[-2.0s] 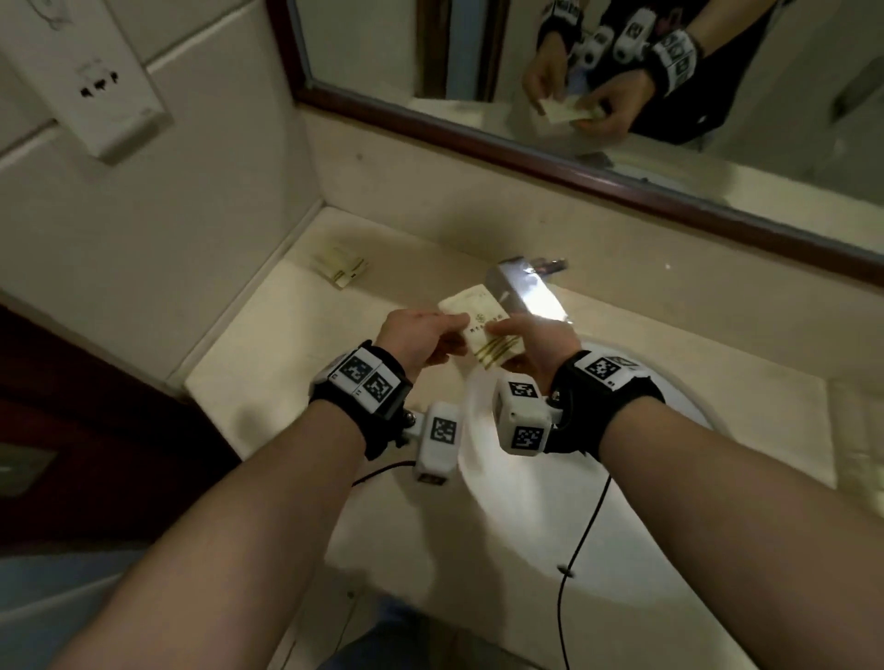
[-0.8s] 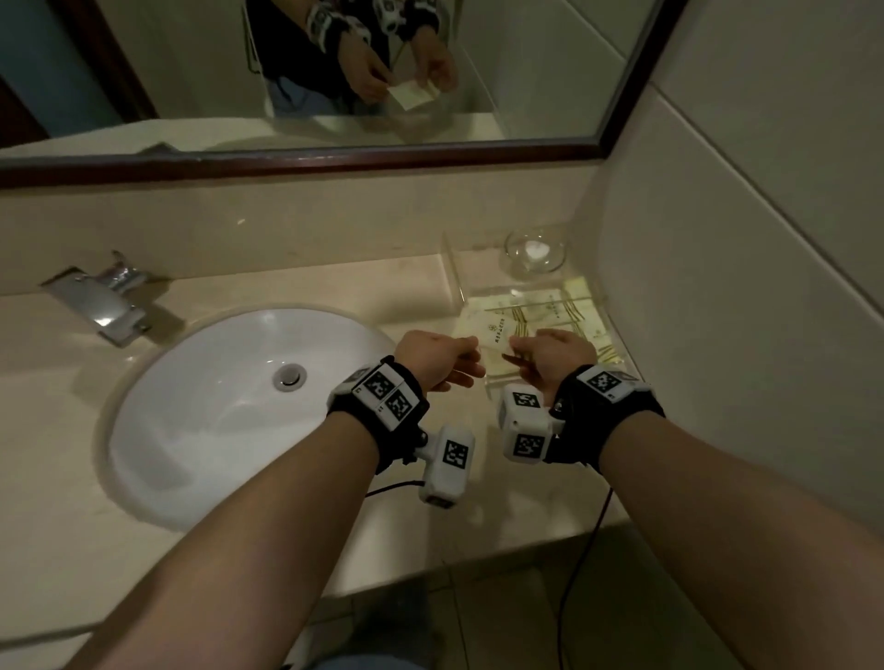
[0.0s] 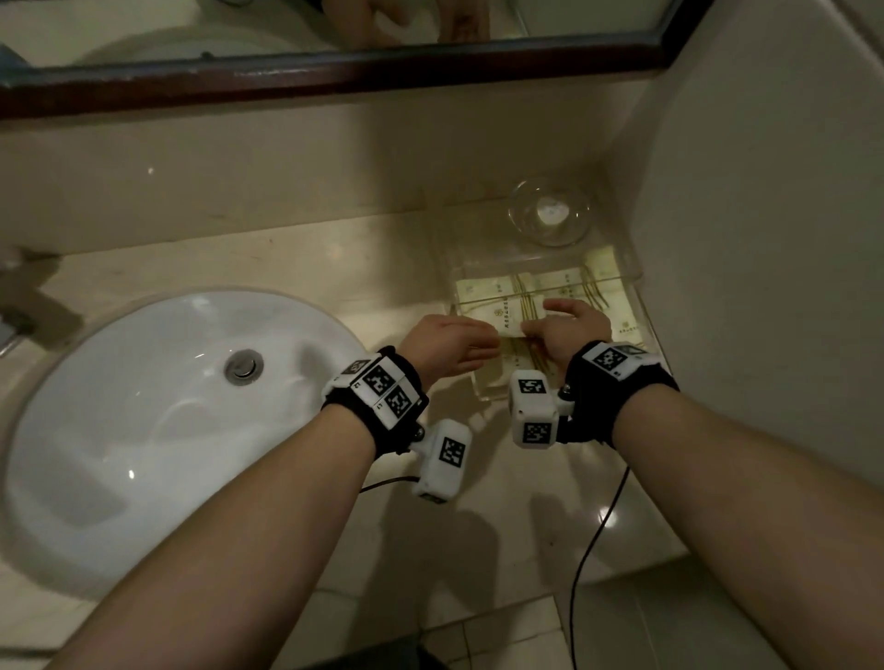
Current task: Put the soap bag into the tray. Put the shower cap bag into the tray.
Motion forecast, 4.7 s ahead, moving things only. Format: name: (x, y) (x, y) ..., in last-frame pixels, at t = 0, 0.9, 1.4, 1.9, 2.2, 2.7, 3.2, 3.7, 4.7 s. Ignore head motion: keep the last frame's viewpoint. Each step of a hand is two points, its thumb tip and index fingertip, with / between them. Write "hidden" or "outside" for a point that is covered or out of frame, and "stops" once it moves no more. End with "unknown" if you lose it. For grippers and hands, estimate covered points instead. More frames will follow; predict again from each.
cream packet with gold stripes: (504, 318) (518, 323) (553, 328) (580, 347) (583, 351) (574, 343) stops
left hand: (492, 338)/(496, 335) (505, 330)/(498, 318) (513, 334)/(515, 332) (536, 340)/(533, 334) (567, 353)/(560, 344) (561, 348)/(551, 341) (463, 328)/(470, 334) outside outside
right hand: (523, 324)/(538, 305) (546, 307)/(533, 311) (589, 326)/(572, 318) (608, 345)/(617, 329) (605, 343)/(623, 329) (602, 334)/(604, 315) (527, 326)/(533, 324) (143, 412)/(172, 417) outside

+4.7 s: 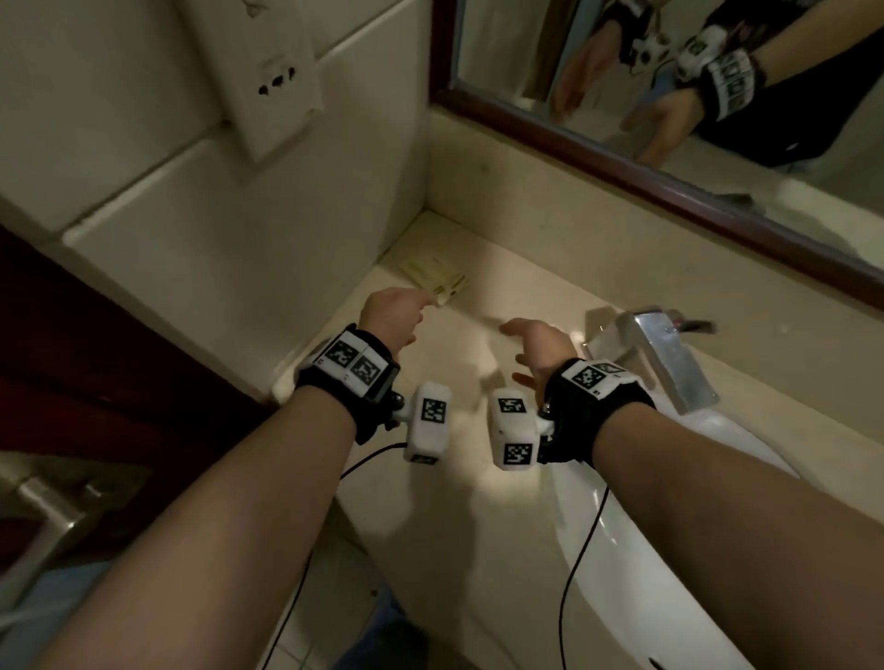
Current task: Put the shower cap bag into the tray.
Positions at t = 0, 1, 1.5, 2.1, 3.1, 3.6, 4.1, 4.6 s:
cream packet with gold stripes: (432, 275) (442, 274) (467, 286) (767, 475) outside outside outside outside
left hand: (433, 295)/(430, 300) (428, 281)/(422, 265) (451, 249)/(448, 273) (700, 442)/(691, 423) outside outside outside outside
right hand: (504, 330)/(504, 333) (442, 286)/(446, 293) (494, 311)/(485, 291) (762, 458)/(755, 437) outside outside outside outside

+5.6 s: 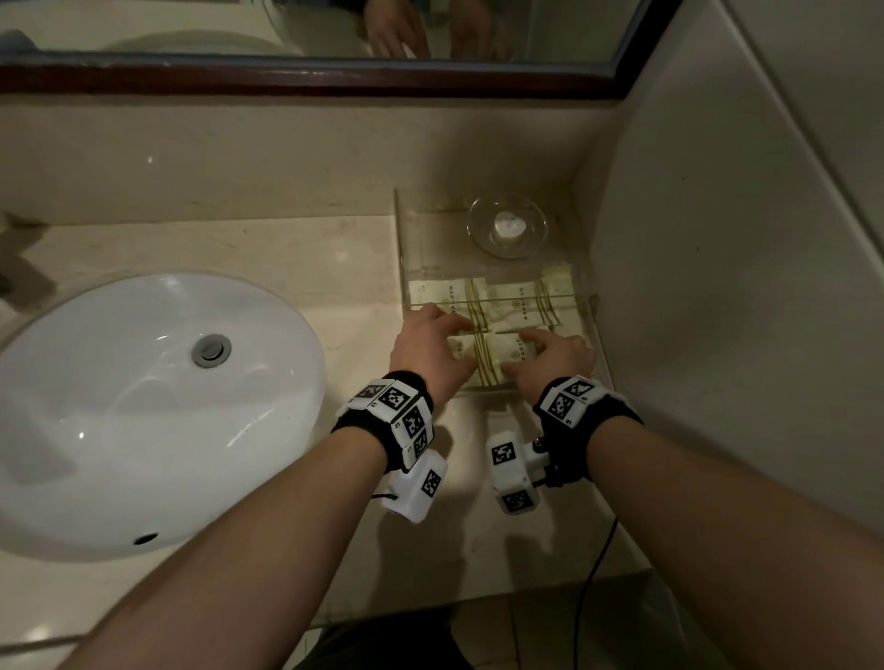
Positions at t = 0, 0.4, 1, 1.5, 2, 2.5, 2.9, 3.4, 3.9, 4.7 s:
left hand: (474, 352)/(471, 324) (482, 360)/(475, 326) (517, 385)/(522, 339) (484, 375)/(493, 317) (455, 377)/(470, 320) (475, 375)/(494, 336) (472, 375)/(488, 338) (469, 364)/(464, 318) (467, 361)/(460, 320) (509, 378)/(519, 336)
right hand: (507, 361)/(523, 334) (515, 353)/(530, 336) (523, 352)/(559, 337) (495, 339)/(519, 311) (482, 354)/(509, 316) (506, 361)/(525, 316) (512, 374)/(527, 325) (514, 352)/(557, 325) (473, 354)/(497, 327) (518, 348)/(559, 326)

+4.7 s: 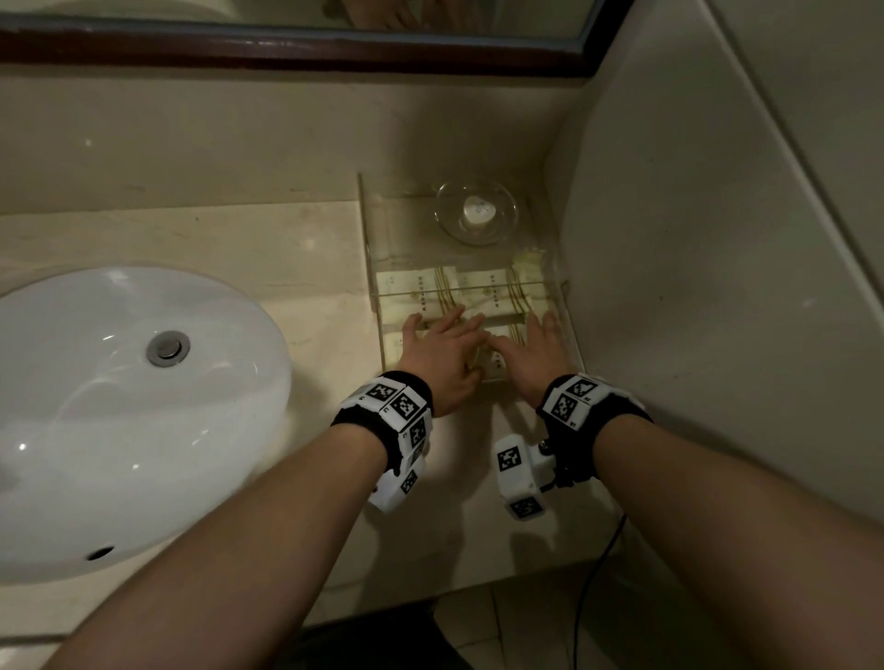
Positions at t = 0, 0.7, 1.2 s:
left hand: (482, 368)/(491, 324) (435, 356)/(445, 340) (438, 351)/(429, 305)
right hand: (490, 336)/(532, 313) (491, 360)/(498, 334) (440, 342)/(479, 294)

